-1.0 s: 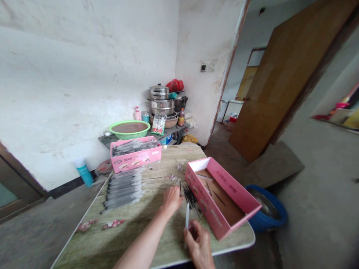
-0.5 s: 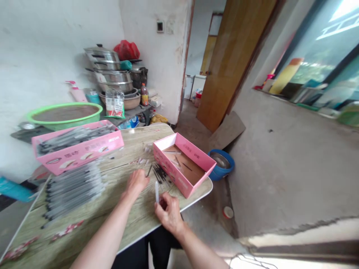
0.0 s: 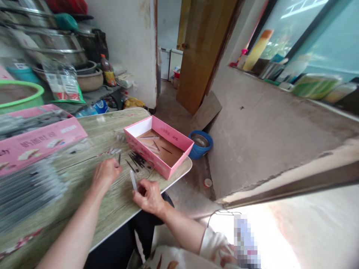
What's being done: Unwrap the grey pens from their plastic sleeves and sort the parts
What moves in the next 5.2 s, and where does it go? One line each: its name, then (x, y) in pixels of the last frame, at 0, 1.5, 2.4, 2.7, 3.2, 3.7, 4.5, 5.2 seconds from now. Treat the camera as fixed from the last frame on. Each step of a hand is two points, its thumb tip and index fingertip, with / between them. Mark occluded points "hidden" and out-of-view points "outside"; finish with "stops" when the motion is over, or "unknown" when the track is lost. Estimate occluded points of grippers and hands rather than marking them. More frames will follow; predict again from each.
translucent grey pen barrel: (134, 182) (133, 182) (133, 181) (133, 181) (133, 182) (134, 180) (121, 159) (121, 157)
thin black pen refill: (119, 159) (107, 145) (104, 146) (105, 145) (106, 145) (100, 152) (83, 159) (74, 163)
left hand: (120, 167)/(119, 169) (115, 157)/(112, 152) (114, 157)/(110, 153) (115, 157)/(110, 153) (116, 157)/(111, 153) (112, 160)/(108, 158) (89, 160)/(93, 161) (82, 161)/(83, 161)
right hand: (135, 194)/(136, 194) (134, 194)/(136, 194) (134, 194)/(136, 194) (133, 195)/(136, 194) (133, 195)/(136, 194) (133, 188)/(136, 190) (114, 163)/(119, 163) (116, 160)/(119, 158)

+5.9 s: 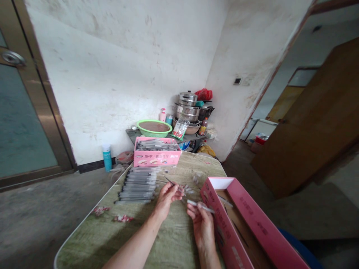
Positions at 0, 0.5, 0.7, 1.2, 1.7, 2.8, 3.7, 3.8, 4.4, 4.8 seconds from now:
translucent grey pen barrel: (201, 206) (200, 204) (200, 206) (196, 207) (195, 206) (174, 190) stops
thin black pen refill: (172, 183) (179, 201) (175, 202) (180, 209) hidden hidden hidden hidden hidden hidden
left hand: (178, 187)/(179, 187) (176, 202)/(177, 207) (169, 204)/(168, 211) (179, 207)/(176, 214) (192, 202)/(191, 213) (174, 186)/(175, 186) (176, 187)/(177, 186) (176, 187)/(177, 186) (178, 189)/(178, 187) (176, 187)/(175, 185)
right hand: (198, 206)/(197, 204) (198, 205)/(197, 202) (199, 206)/(198, 203) (194, 207)/(193, 208) (192, 207)/(187, 217) (190, 197)/(188, 203) (207, 223)/(203, 224) (213, 233)/(208, 231) (214, 240)/(209, 239) (188, 200)/(188, 199)

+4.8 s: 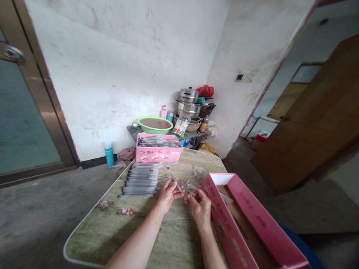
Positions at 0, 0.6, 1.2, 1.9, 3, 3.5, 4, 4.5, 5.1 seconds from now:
left hand: (178, 182)/(177, 180) (179, 182)/(177, 180) (180, 184)/(179, 182) (182, 186)/(180, 183) stops

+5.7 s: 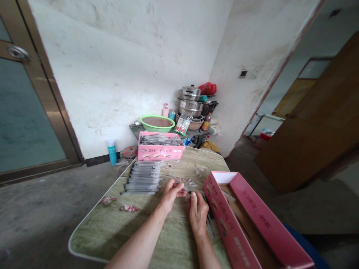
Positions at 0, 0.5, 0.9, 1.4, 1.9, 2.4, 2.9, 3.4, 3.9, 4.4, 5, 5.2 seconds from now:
translucent grey pen barrel: (182, 187) (182, 187) (183, 188) (183, 188) (182, 187) (184, 187) (184, 187) (185, 187) (201, 181) (190, 184) (180, 186) (180, 185)
left hand: (184, 184)/(181, 183) (185, 185)/(182, 183) (185, 186)/(183, 184) (185, 185)/(182, 184) (184, 184)/(181, 183) (185, 186)/(183, 184) (184, 184)/(182, 182) (185, 185)/(183, 184) (190, 199)/(189, 199) (173, 176)/(172, 172) (169, 174)/(169, 171) (170, 175)/(170, 171)
right hand: (194, 195)/(190, 200) (192, 196)/(189, 202) (194, 194)/(191, 205) (193, 195)/(190, 201) (191, 195)/(189, 197) (194, 194)/(192, 204) (192, 194)/(191, 201) (194, 194)/(190, 204) (207, 193)/(203, 196) (197, 194)/(195, 197) (190, 196)/(189, 202) (190, 196)/(189, 202)

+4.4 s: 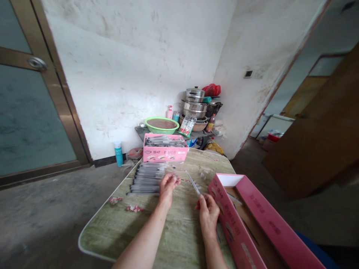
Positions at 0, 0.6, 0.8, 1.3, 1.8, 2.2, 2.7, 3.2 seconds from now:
translucent grey pen barrel: (195, 186) (184, 188) (184, 187) (184, 190) (183, 190) (173, 186) hidden hidden
left hand: (177, 177)/(176, 174) (173, 176)/(174, 172) (174, 176)/(174, 173) (177, 177)/(176, 174) (177, 178)/(177, 174) (171, 174)/(168, 167) (160, 174)/(166, 171) (182, 183)/(188, 176)
right hand: (202, 196)/(199, 199) (194, 198)/(193, 204) (195, 198)/(193, 204) (191, 200)/(191, 209) (192, 199)/(188, 207) (194, 198)/(193, 211) stops

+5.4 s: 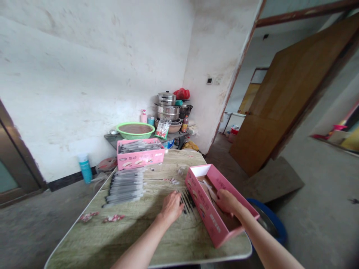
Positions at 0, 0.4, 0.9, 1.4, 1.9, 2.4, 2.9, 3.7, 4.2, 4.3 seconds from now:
translucent grey pen barrel: (211, 191) (192, 180) (180, 176) (186, 175) (184, 177) (172, 181) (158, 185) (161, 186) stops
thin black pen refill: hidden hidden hidden (169, 193) (172, 192) (170, 205) (164, 194) hidden hidden hidden
left hand: (182, 204)/(181, 201) (174, 201)/(175, 201) (168, 197)/(171, 193) (168, 195)/(170, 196) (170, 196)/(171, 195) (170, 188)/(170, 189) (159, 178)/(160, 182) (160, 180)/(162, 182) stops
right hand: (217, 196)/(221, 201) (202, 192)/(203, 199) (179, 187)/(178, 194) (182, 184)/(180, 189) (178, 185)/(176, 192) (172, 189)/(171, 198) (168, 199)/(163, 205) (179, 183)/(177, 184) (179, 186)/(178, 186) (181, 187)/(180, 188)

